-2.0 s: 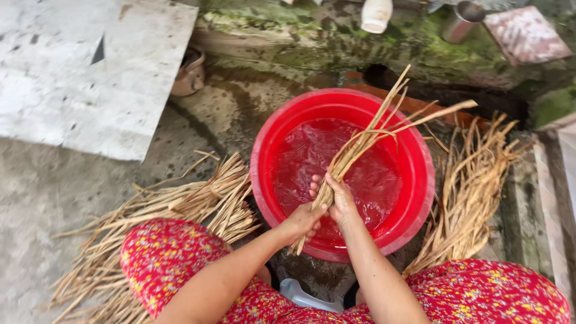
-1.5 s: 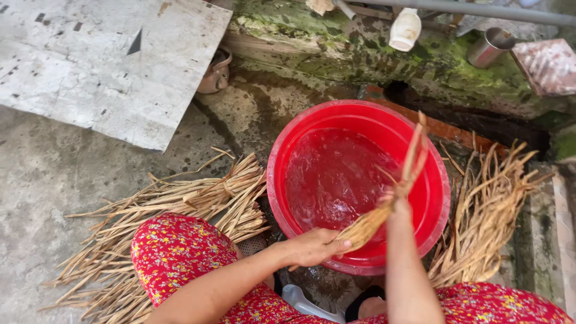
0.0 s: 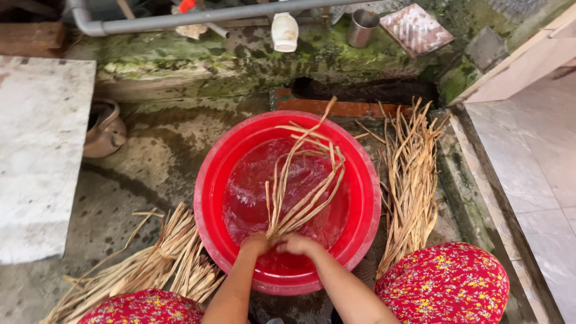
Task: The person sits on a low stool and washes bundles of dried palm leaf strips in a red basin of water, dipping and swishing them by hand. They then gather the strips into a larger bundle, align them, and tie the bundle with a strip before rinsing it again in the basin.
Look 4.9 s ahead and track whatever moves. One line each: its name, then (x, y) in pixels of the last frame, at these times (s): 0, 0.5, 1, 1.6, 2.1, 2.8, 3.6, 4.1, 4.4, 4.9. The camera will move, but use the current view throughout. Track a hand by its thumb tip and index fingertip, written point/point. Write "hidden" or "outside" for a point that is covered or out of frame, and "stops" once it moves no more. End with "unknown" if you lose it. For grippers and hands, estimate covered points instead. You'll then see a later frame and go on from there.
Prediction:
small bunch of dried palm strips: (301, 189) (298, 176) (307, 191) (287, 186) (310, 209) (279, 167) (307, 196) (273, 192) (270, 187) (299, 194)
left hand: (279, 235)/(267, 229) (281, 232)/(275, 233) (326, 275)/(316, 276) (284, 240)/(289, 253) (278, 272)/(278, 277) (271, 226)/(260, 227) (328, 270)/(321, 270) (280, 240)/(281, 242) (279, 224)/(283, 227) (285, 255)/(286, 256)
right hand: (271, 251)/(265, 241) (282, 214)/(300, 206) (298, 206)/(297, 209) (279, 196)/(270, 197) (364, 164)/(343, 161) (309, 203)/(308, 202) (299, 200)/(297, 204) (286, 191)/(280, 192) (281, 199)/(280, 207) (365, 163)/(354, 173)

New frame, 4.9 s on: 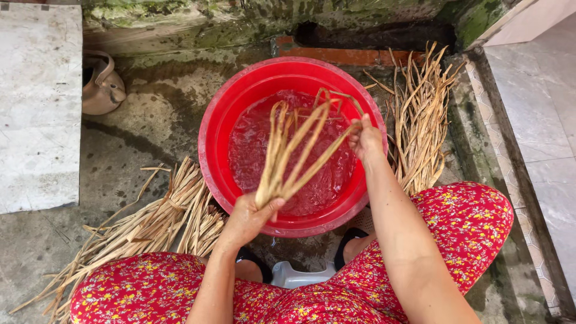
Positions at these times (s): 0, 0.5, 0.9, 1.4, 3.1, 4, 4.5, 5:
small bunch of dried palm strips: (297, 144) (279, 138) (269, 142) (276, 141) (283, 148) (305, 172) (298, 155) (276, 142)
left hand: (281, 201)/(283, 203) (288, 192)/(289, 181) (262, 194)/(262, 182) (270, 183)/(270, 178) (252, 152)/(249, 144) (268, 206)/(271, 196) (289, 212)/(281, 208) (232, 179)/(232, 171)
right hand: (367, 112)/(356, 123) (284, 152)/(281, 159) (368, 122)/(358, 129) (292, 148)/(285, 161) (341, 143)/(329, 151) (347, 144)/(340, 150) (273, 177)/(276, 171) (361, 129)/(344, 134)

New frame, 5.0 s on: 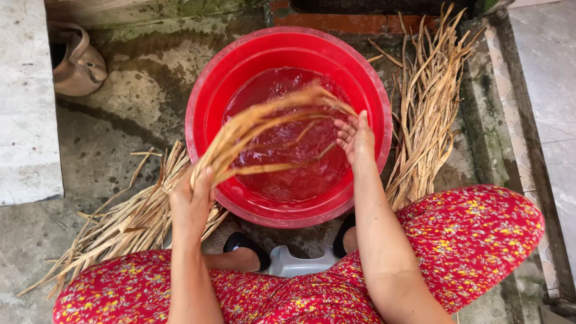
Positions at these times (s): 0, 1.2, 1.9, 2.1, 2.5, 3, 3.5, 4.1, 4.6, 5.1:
small bunch of dried palm strips: (265, 126) (284, 130) (274, 135) (300, 131) (448, 27) (442, 107) hidden hidden hidden hidden
small bunch of dried palm strips: hidden hidden hidden hidden hidden hidden hidden hidden (124, 225) (131, 215)
left hand: (216, 170)/(216, 160) (322, 178)/(317, 167) (268, 140)/(279, 151) (267, 137)/(281, 145) (264, 147)/(268, 145) (251, 159)/(254, 156) (189, 143)/(193, 137) (159, 185)/(143, 184) (218, 184)/(181, 178) (178, 179)/(169, 177)
right hand: (362, 108)/(343, 114) (310, 149)/(316, 145) (289, 202)/(293, 198) (365, 154)/(358, 147) outside (423, 158)/(437, 157) (443, 161)/(439, 154) (361, 120)/(353, 100) (370, 139)/(363, 119) (369, 141)/(364, 120)

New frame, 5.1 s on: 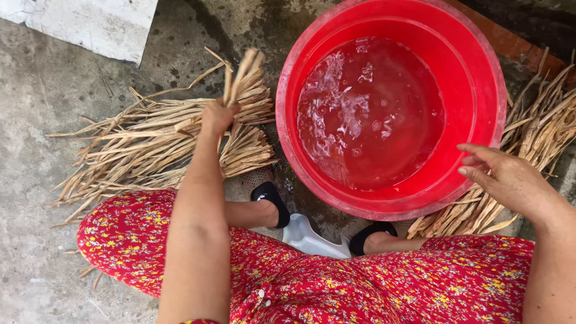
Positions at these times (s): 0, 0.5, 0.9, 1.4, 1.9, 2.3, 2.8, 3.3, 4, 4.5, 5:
small bunch of dried palm strips: (184, 117) (138, 75) (357, 39) (340, 66) (319, 68) (359, 91) (370, 97) (383, 148) (365, 101) (383, 140) (356, 82)
left hand: (243, 106)/(234, 100) (235, 13)/outside (383, 101)/(408, 94) (330, 117)/(321, 108) (320, 124)/(315, 118) (344, 148)/(336, 150) (356, 146)/(359, 152) (361, 174)/(359, 181) (351, 155)/(350, 157) (337, 162)/(344, 165) (332, 137)/(332, 132)
right hand: (462, 171)/(465, 146) (462, 163)/(461, 135) (489, 155)/(492, 134) (382, 127)/(410, 105) (363, 138)/(367, 137) (320, 164)/(318, 173) (348, 119)/(347, 120) (423, 107)/(410, 104) (355, 112)/(351, 110) (467, 114)/(453, 99) (324, 146)/(332, 134)

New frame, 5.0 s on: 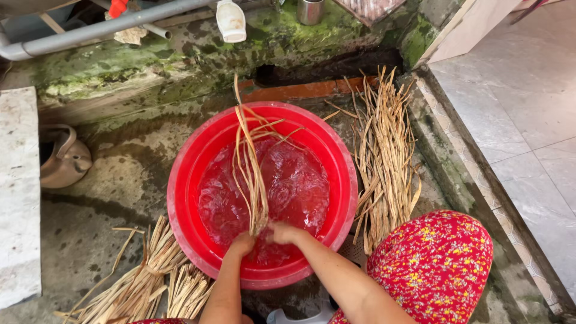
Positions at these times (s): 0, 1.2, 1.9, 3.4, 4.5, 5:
small bunch of dried palm strips: (252, 171) (299, 201) (266, 193) (286, 187) (441, 127) hidden
large bundle of dried palm strips: (385, 157) (385, 157) (385, 157) (385, 157) (385, 157) (380, 173)
left hand: (261, 223)/(261, 218) (284, 252)/(286, 267) (288, 243)/(289, 255) (282, 218)/(284, 230) unknown
right hand: (262, 233)/(265, 218) (304, 162)/(298, 160) (263, 208)/(263, 207) (261, 213)/(266, 223) (442, 156)/(443, 160) (384, 228)/(392, 220)

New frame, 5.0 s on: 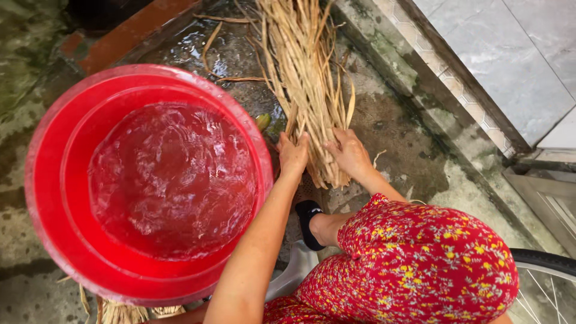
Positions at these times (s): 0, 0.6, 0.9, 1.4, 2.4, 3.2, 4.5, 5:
large bundle of dried palm strips: (304, 76) (301, 89) (306, 96) (306, 99) (304, 94) (299, 85) hidden hidden
single thin palm strip: hidden hidden hidden hidden hidden hidden (329, 104) (367, 107)
left hand: (306, 132)/(280, 130) (332, 149)/(288, 142) (332, 151)/(292, 145) (331, 152)/(292, 146) (321, 142)/(322, 142) (309, 130)/(318, 131) unknown
right hand: (327, 142)/(334, 127) (317, 164)/(327, 141) (348, 145)/(348, 132) (361, 172)/(369, 162) (342, 128)/(321, 138) (312, 150)/(329, 117) (337, 100)/(332, 98) (375, 105)/(371, 107)

